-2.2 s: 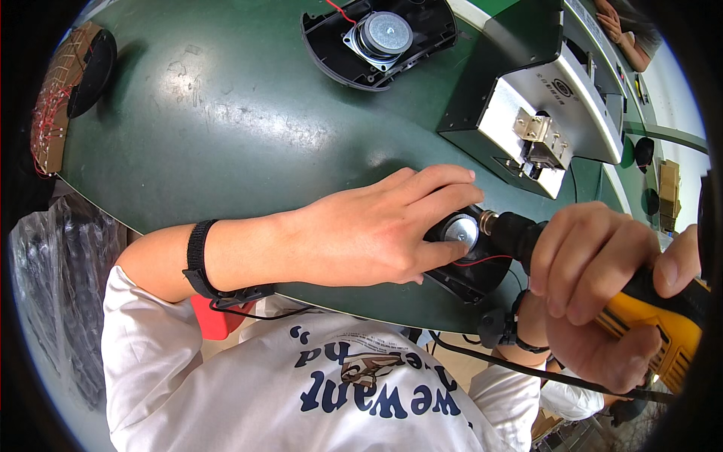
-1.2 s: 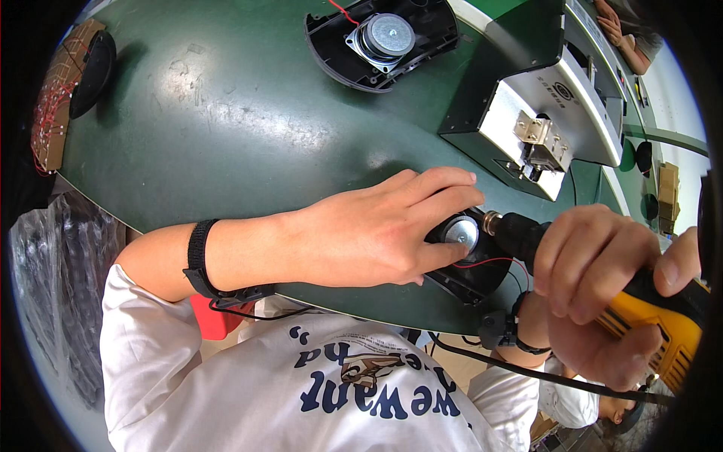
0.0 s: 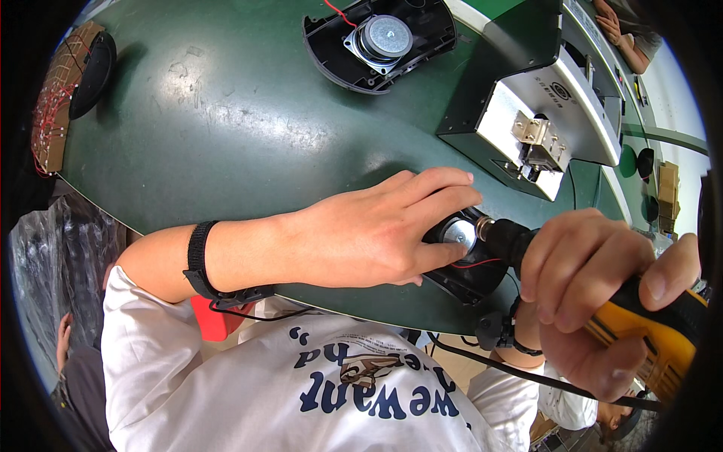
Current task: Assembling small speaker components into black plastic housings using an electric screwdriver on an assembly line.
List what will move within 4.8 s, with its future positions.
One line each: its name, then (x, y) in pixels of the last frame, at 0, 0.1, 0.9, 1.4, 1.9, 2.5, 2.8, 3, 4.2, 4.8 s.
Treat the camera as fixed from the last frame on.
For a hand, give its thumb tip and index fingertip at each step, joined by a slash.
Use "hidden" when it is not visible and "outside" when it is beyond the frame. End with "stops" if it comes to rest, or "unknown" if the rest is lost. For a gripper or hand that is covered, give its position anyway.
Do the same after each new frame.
yellow and black electric screwdriver: (607, 303) (607, 302) (608, 299) (609, 297) (606, 292) (602, 308) (618, 313) (625, 318) (648, 328) (648, 281)
black plastic housing with speaker: (460, 250) (460, 250) (460, 250) (460, 250) (460, 250) (460, 249) (461, 248) (458, 247) (458, 255) (442, 265)

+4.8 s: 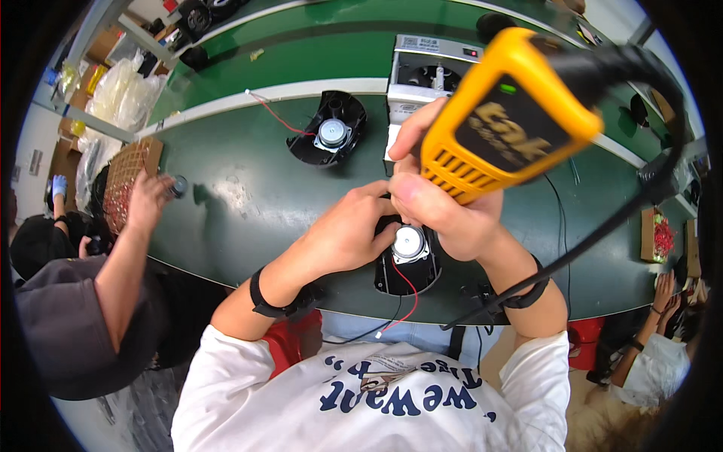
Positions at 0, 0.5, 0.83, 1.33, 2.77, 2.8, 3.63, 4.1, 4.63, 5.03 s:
yellow and black electric screwdriver: (474, 153) (485, 118) (498, 101) (606, 207) (561, 201) (562, 201) (480, 164) (499, 175) (551, 198) (623, 246)
black plastic housing with speaker: (408, 251) (415, 254) (412, 248) (416, 246) (420, 246) (421, 246) (447, 232) stops
left hand: (396, 228)/(412, 219) (402, 231)/(408, 220) (394, 223)/(394, 212) (417, 183)/(422, 186) (388, 282)/(415, 243) (389, 281)/(414, 244) (419, 268)/(434, 234) (412, 269)/(430, 237) (415, 263)/(423, 238) (416, 258)/(421, 239)
right hand: (394, 177)/(398, 139) (437, 167)/(423, 116) (436, 180)/(424, 114) (662, 220)/(620, 103) (571, 261)/(590, 216) (570, 261)/(590, 213) (417, 258)/(423, 236) (410, 216)/(412, 205) (488, 158)/(490, 150) (622, 212)/(625, 172)

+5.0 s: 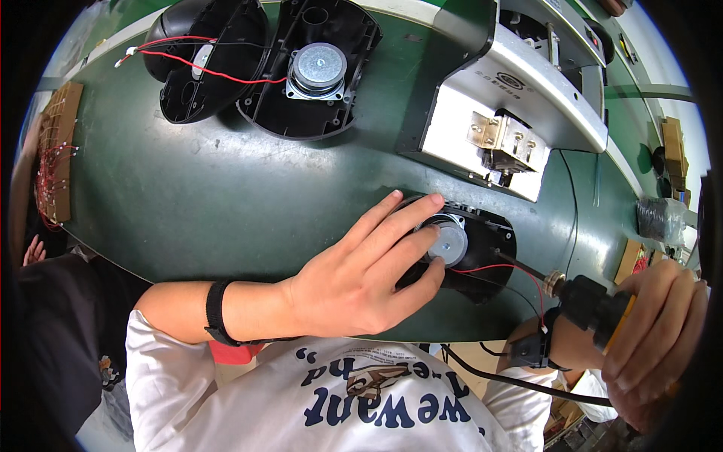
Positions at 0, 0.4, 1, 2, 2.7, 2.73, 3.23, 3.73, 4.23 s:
yellow and black electric screwdriver: (633, 328) (625, 339) (625, 326) (626, 317) (629, 312) (628, 311) (627, 320) (623, 318) (629, 322)
left hand: (415, 279)/(429, 258) (403, 282)/(415, 264) (412, 287)/(423, 268) (414, 286)/(427, 266) (413, 285)/(416, 262) (413, 285)/(414, 261) (406, 286)/(417, 259) (410, 284)/(453, 259) (412, 287)/(445, 274)
right hand: (644, 294)/(664, 263) (657, 329)/(677, 310) (643, 274)/(676, 258) (636, 255)/(670, 242) (652, 257)/(663, 261) (653, 256)/(662, 260) (590, 413)/(628, 384) (580, 399)/(628, 392) (605, 403)/(630, 385)

